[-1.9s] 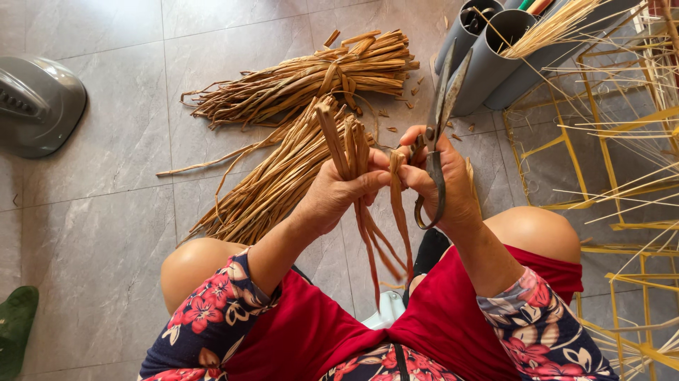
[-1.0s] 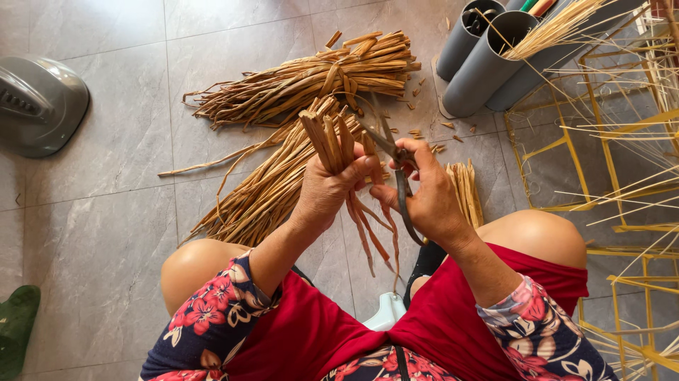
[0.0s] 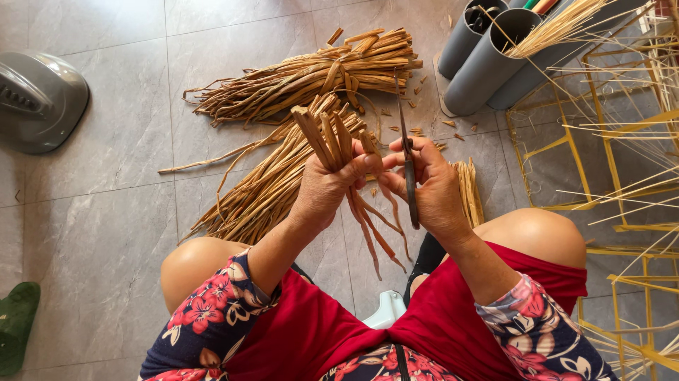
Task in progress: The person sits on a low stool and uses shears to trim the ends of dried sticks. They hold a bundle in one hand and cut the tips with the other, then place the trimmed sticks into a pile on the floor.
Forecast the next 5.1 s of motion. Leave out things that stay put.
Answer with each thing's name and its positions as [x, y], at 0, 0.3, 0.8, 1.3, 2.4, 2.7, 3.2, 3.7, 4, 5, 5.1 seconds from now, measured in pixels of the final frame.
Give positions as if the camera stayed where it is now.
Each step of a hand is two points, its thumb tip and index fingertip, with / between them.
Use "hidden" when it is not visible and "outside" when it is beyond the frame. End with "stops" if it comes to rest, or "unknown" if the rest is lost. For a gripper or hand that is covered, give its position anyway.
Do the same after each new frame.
dark metal shears: [407, 151] [416, 144] [416, 151] [421, 148] [394, 160] [391, 160] [396, 161] [392, 162] [391, 163] [411, 149] [418, 147]
handful of dried sticks: [344, 173] [359, 177] [373, 176] [383, 191] [345, 170] [346, 171] [344, 171] [345, 172] [346, 171] [354, 173] [361, 173]
left hand: [370, 159]/[371, 156] [377, 169]/[386, 154] [386, 179]/[400, 162] [401, 187]/[395, 152] [365, 153]/[372, 146] [367, 153]/[371, 150] [366, 155]/[365, 146] [362, 152]/[369, 143] [367, 155]/[372, 147] [378, 166]/[383, 153] [383, 169]/[389, 159]
right hand: [381, 176]/[392, 149] [387, 169]/[397, 145] [388, 175]/[400, 147] [387, 172]/[405, 141] [369, 191]/[394, 147] [367, 190]/[389, 155] [373, 187]/[388, 155] [372, 191]/[382, 161] [365, 195]/[385, 155] [384, 175]/[394, 151] [388, 170]/[401, 145]

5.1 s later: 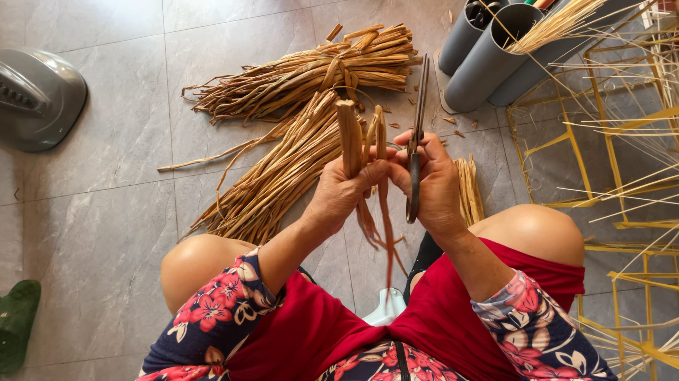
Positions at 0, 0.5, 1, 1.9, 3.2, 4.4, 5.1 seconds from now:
dark metal shears: [416, 143] [440, 138] [445, 141] [432, 148] [393, 155] hidden [477, 221]
handful of dried sticks: [359, 169] [381, 174] [344, 159] [357, 171] [347, 169] [641, 251] [475, 259]
left hand: [380, 165]/[387, 155] [402, 178]/[394, 174] [372, 155]/[368, 150] [382, 168]/[382, 161] [366, 159]/[371, 148] [368, 191]/[370, 158] [346, 191]/[348, 166]
right hand: [385, 166]/[399, 140] [401, 160]/[420, 129] [407, 164]/[422, 135] [392, 167]/[413, 135] [371, 176]/[381, 149] [659, 219]/outside [444, 209]/[451, 189]

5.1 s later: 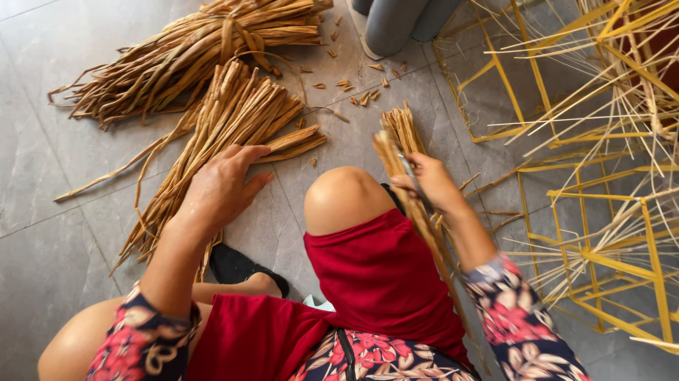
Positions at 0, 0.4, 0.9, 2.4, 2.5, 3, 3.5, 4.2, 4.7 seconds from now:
dark metal shears: [412, 175] [567, 207] [388, 118] [398, 128] [393, 128] [386, 130] [394, 159] [365, 143] [308, 79]
handful of dried sticks: [418, 212] [534, 236] [398, 139] [392, 146] [387, 145] [387, 145] hidden hidden hidden
handful of dried sticks: hidden hidden hidden hidden hidden [205, 106] [76, 56] [222, 233] [233, 168]
left hand: [270, 176]/[266, 148] [261, 178]/[259, 149] [327, 267]/[327, 255] [268, 108]/[260, 91] [254, 101]/[236, 69] [229, 80]/[220, 78] outside [280, 225]/[279, 193] [264, 161]/[267, 146]
right hand: [377, 171]/[382, 146] [530, 229]/[521, 194] [381, 114]/[390, 98] [377, 123]/[398, 98] [371, 125]/[394, 98] [368, 128]/[392, 101] [363, 161]/[379, 131] [292, 190]/[333, 130] [276, 125]/[295, 75]

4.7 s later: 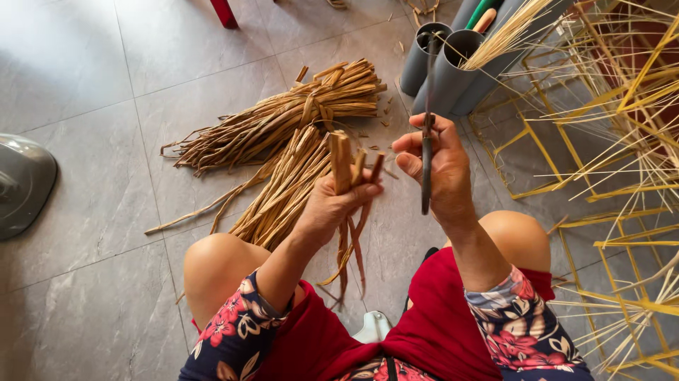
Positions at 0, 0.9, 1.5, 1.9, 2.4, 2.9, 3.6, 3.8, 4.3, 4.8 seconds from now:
dark metal shears: [428, 125] [382, 178] [383, 181] [397, 173] [408, 170] [420, 156] [429, 153] [436, 155] [434, 156] [392, 178]
left hand: [375, 190]/[376, 180] [364, 179]/[368, 174] [368, 179]/[372, 176] [360, 177]/[366, 175] [369, 186]/[375, 158] [359, 175]/[372, 169] [367, 188]/[376, 185] [367, 190]/[375, 188] [380, 199]/[379, 196] [361, 177]/[360, 178]
right hand: [399, 158]/[415, 123] [363, 209]/[385, 163] [359, 211]/[383, 169] [371, 196]/[382, 168] [380, 189]/[392, 162] [390, 184]/[397, 157] [395, 181]/[401, 152] [404, 180]/[406, 149] [400, 178]/[408, 145] [369, 205]/[387, 163]

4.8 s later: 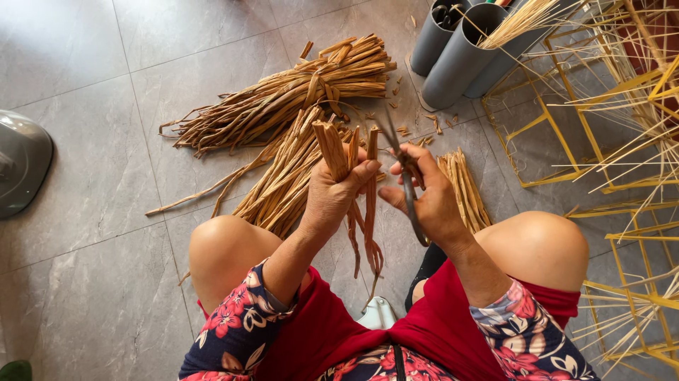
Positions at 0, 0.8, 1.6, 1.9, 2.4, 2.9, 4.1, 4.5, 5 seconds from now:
dark metal shears: [404, 166] [389, 171] [421, 153] [444, 144] [431, 151] [435, 147] [392, 177] [387, 177] [405, 165]
handful of dried sticks: [347, 180] [351, 182] [379, 185] [372, 188] [365, 187] [365, 189] [349, 179] [344, 178] [349, 181]
left hand: [372, 164]/[371, 166] [373, 164]/[378, 162] [399, 191]/[388, 166] [377, 166]/[381, 177] [388, 179]/[390, 172] [382, 174]/[384, 174] [361, 161]/[365, 156] [357, 158]/[361, 157] [360, 159]/[366, 154]
right hand: [380, 194]/[399, 150] [367, 195]/[384, 159] [392, 174]/[406, 146] [414, 172]/[419, 143] [405, 176]/[408, 149] [407, 173]/[414, 146] [370, 209]/[392, 161] [366, 207]/[390, 168] [380, 192]/[391, 161]

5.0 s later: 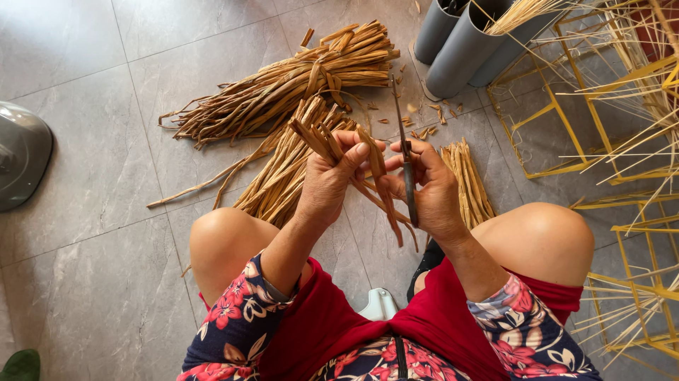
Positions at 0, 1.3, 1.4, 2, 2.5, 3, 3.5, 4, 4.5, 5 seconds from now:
dark metal shears: [405, 153] [455, 120] [446, 128] [391, 161] [391, 162] [399, 154] [392, 149] [395, 153] [399, 133] hidden
handful of dried sticks: [348, 169] [369, 188] [361, 184] [344, 175] [351, 176] [348, 175] [368, 170] [362, 163] [374, 132] [649, 199]
left hand: [359, 147]/[365, 142] [381, 165]/[388, 176] [383, 157]/[383, 160] [362, 147]/[363, 147] [371, 154]/[370, 148] [357, 138]/[366, 140] [381, 151]/[396, 140] [381, 152]/[376, 156] [390, 159]/[387, 108] [424, 167]/[423, 140]
right hand: [380, 181]/[391, 149] [425, 158]/[425, 130] [418, 163]/[418, 135] [374, 195]/[392, 148] [373, 191]/[388, 155] [377, 186]/[386, 153] [368, 182]/[380, 149] [399, 186]/[412, 140] [387, 155]/[405, 121] outside

